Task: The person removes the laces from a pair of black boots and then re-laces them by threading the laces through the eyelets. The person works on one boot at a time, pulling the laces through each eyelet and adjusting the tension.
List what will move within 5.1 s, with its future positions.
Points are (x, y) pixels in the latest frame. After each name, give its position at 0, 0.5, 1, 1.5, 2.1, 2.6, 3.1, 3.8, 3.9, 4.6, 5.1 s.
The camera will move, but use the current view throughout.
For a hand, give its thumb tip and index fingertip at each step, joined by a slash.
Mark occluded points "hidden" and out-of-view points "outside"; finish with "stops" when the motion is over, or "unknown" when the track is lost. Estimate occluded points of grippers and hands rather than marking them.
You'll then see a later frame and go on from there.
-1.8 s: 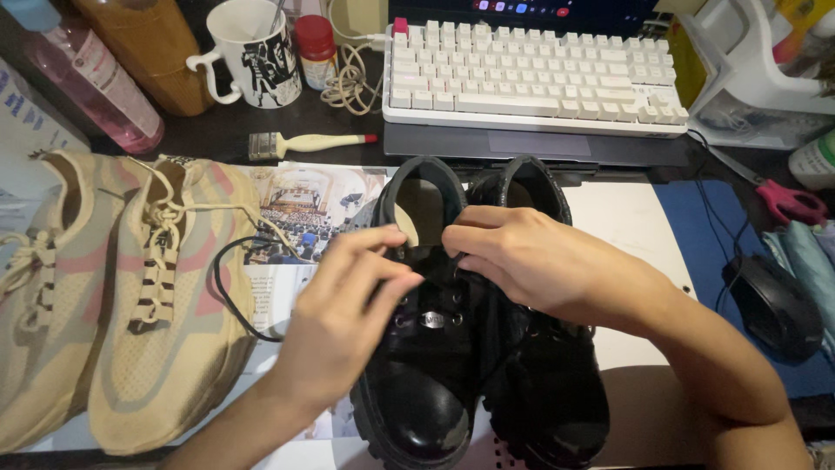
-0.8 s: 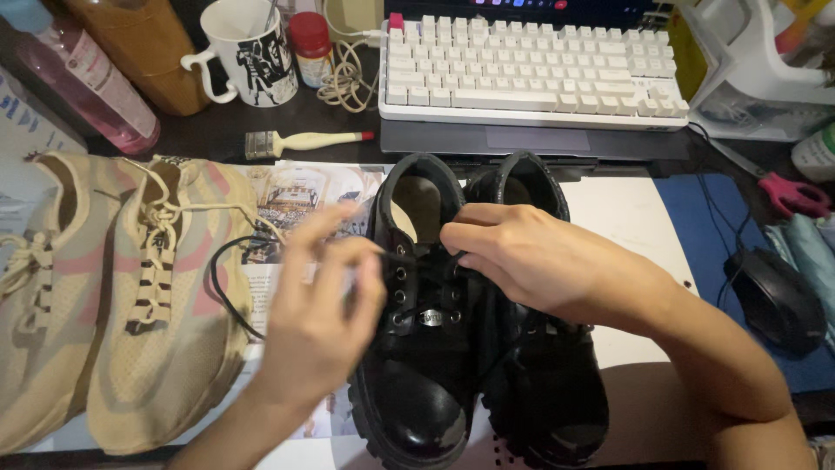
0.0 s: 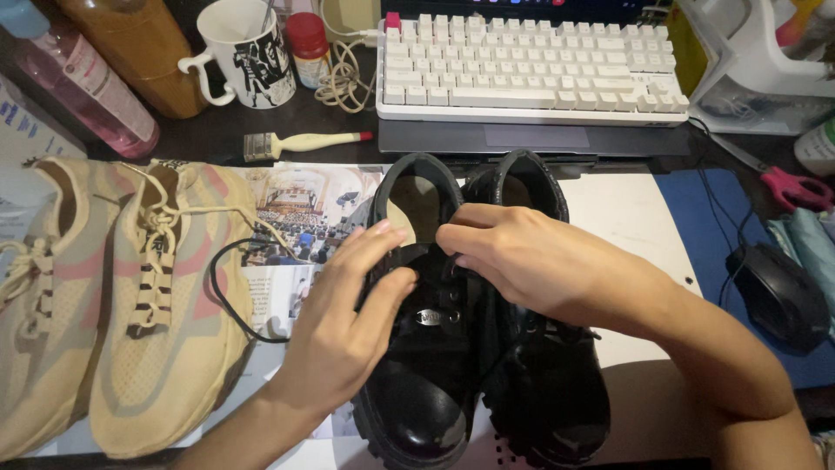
black shoelace: (424, 277) (417, 280) (321, 225) (332, 242) (289, 210) (243, 282) (244, 287) (411, 285) (407, 288) (409, 287) (471, 254)
left hand: (403, 291)/(406, 268) (401, 298)/(395, 256) (282, 225)/(282, 220) (388, 294)/(408, 249) (237, 223)/(228, 211) (431, 319)/(426, 263) (401, 296)/(406, 263) (412, 303)/(405, 266) (412, 302)/(404, 263) (410, 295)/(405, 259) (412, 296)/(407, 270)
right hand: (454, 269)/(462, 257) (458, 269)/(457, 254) (456, 269)/(458, 256) (456, 270)/(455, 255) (456, 269)/(460, 258) (450, 279)/(442, 251) (428, 297)/(431, 273) (461, 313)/(426, 272) (430, 322)/(414, 278) (432, 322)/(405, 257) (579, 240)/(574, 223)

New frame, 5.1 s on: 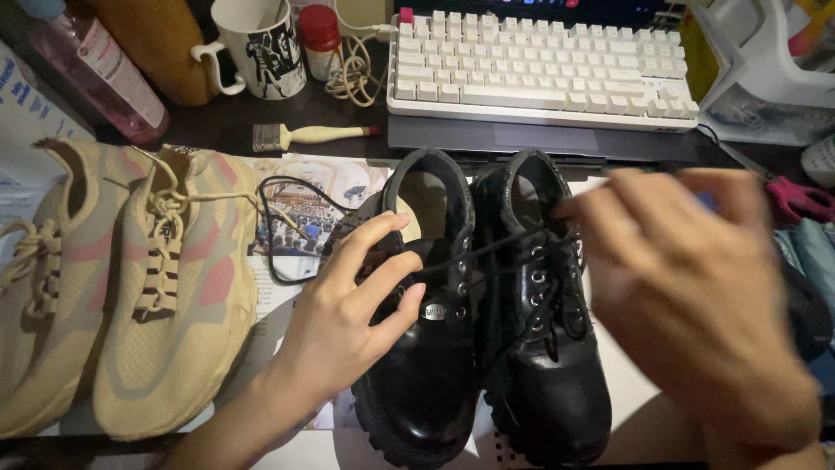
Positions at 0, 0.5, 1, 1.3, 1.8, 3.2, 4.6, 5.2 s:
black shoelace: (483, 248) (441, 272) (455, 254) (519, 224) (427, 276) (435, 292) (435, 284) (449, 286)
left hand: (420, 289)/(416, 263) (418, 293)/(415, 259) (416, 293)/(412, 257) (416, 289)/(412, 261) (416, 292)/(412, 256) (431, 311)/(424, 296) (415, 280)/(408, 267) (429, 302)/(429, 284)
right hand: (591, 239)/(586, 222) (481, 292)/(470, 250) (505, 274)/(491, 239) (635, 176)/(647, 178) (465, 305)/(435, 250) (510, 298)/(457, 272) (520, 298)/(466, 272) (510, 291)/(461, 269)

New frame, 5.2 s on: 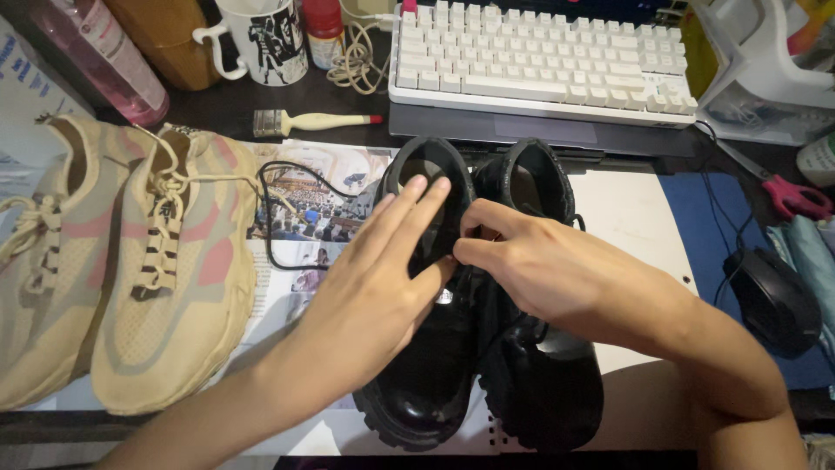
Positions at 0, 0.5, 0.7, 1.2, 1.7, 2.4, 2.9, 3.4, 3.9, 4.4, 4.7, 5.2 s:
black shoelace: (450, 274) (309, 269) (268, 268) (265, 237) (272, 238) (289, 253) (286, 252) (443, 275) (423, 276) (450, 268) (482, 258) (417, 275)
left hand: (430, 290)/(430, 271) (239, 182)/(230, 184) (141, 211)/(132, 192) (433, 306)/(433, 254) (419, 303)/(420, 266) (414, 303)/(414, 279) (416, 307)/(414, 273) (416, 301)/(416, 274) (415, 306)/(417, 269) (416, 300)/(418, 274) (413, 299)/(415, 276) (409, 299)/(410, 266)
right hand: (510, 280)/(461, 257) (515, 284)/(467, 261) (519, 284)/(470, 259) (454, 296)/(471, 268) (462, 314)/(440, 279) (490, 309)/(474, 282) (449, 301)/(463, 267) (517, 267)/(527, 253) (464, 319)/(441, 277) (541, 275)/(540, 253) (651, 208)/(646, 182) (446, 303)/(425, 264)

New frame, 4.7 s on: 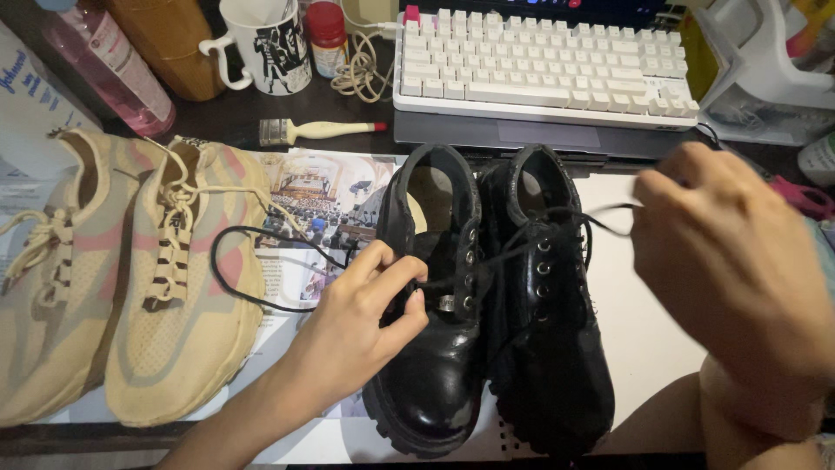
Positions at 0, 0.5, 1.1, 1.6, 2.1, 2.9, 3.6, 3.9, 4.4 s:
black shoelace: (489, 261) (424, 279) (549, 233) (620, 260) (493, 349) (426, 300) (445, 294) stops
left hand: (420, 302)/(422, 279) (416, 302)/(418, 269) (416, 300)/(414, 278) (422, 293)/(422, 233) (399, 312)/(389, 302) (434, 333)/(427, 295) (450, 317)/(433, 288) (432, 312)/(428, 305) (432, 317)/(425, 300)
right hand: (660, 212)/(655, 185) (454, 306)/(433, 267) (656, 205)/(660, 197) (725, 182)/(746, 166) (545, 251)/(518, 224) (436, 318)/(449, 289) (476, 296)/(472, 286) stops

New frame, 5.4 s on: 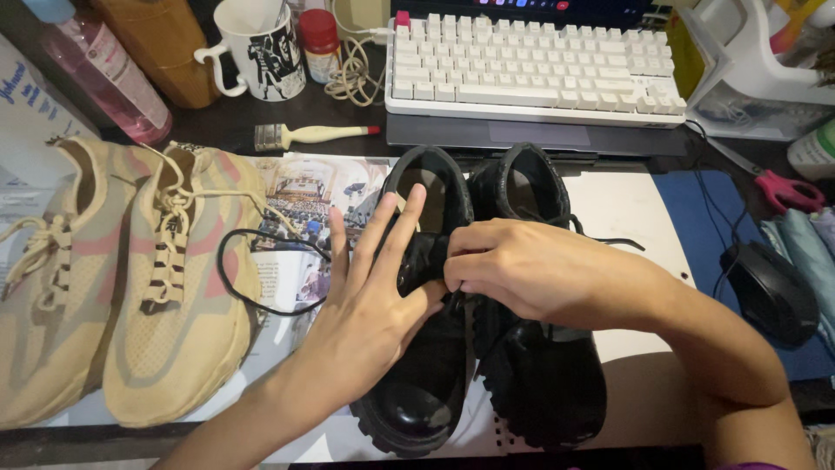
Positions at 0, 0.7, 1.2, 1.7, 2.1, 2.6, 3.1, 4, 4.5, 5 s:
black shoelace: (450, 295) (385, 262) (443, 297) (435, 299) (289, 237) (306, 265) (375, 252) (428, 300) (515, 265) (454, 361)
left hand: (433, 310)/(425, 298) (373, 267)/(366, 258) (422, 358)/(436, 295) (425, 312)/(418, 303) (212, 221)/(213, 219) (423, 313)/(433, 269) (362, 262)/(358, 246) (384, 294)/(378, 276) (370, 283)/(372, 249) (405, 321)/(397, 293)
right hand: (477, 300)/(468, 291) (474, 296)/(471, 289) (469, 299)/(466, 292) (487, 290)/(470, 290) (486, 296)/(472, 293) (481, 299)/(470, 293) (473, 312)/(460, 279) (440, 347)/(461, 316) (707, 264)/(681, 240) unknown

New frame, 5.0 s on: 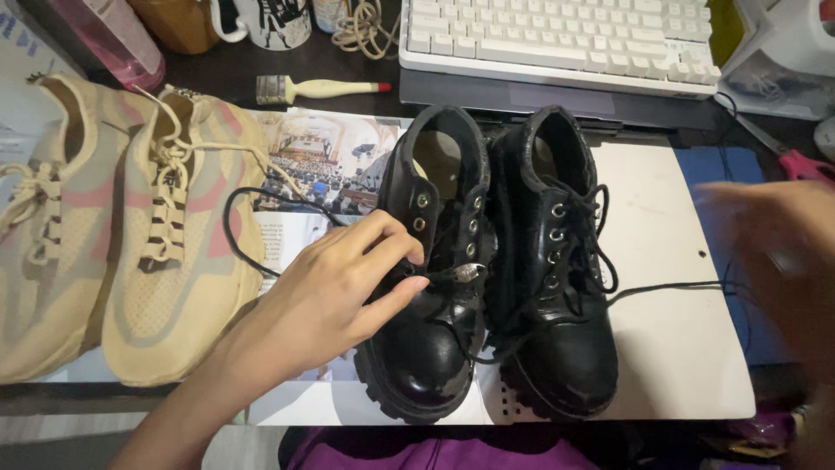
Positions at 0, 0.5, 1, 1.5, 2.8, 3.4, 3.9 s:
black shoelace: (470, 333) (442, 275) (510, 247) (462, 243) (600, 169) (641, 246) (627, 259)
small silver metal lace tag: (467, 273) hidden hidden hidden hidden (669, 241) hidden
left hand: (419, 290)/(412, 259) (422, 291)/(433, 247) (418, 286)/(427, 245) (417, 291)/(425, 246) (418, 287)/(420, 245) (419, 289)/(423, 248) (419, 291)/(425, 250)

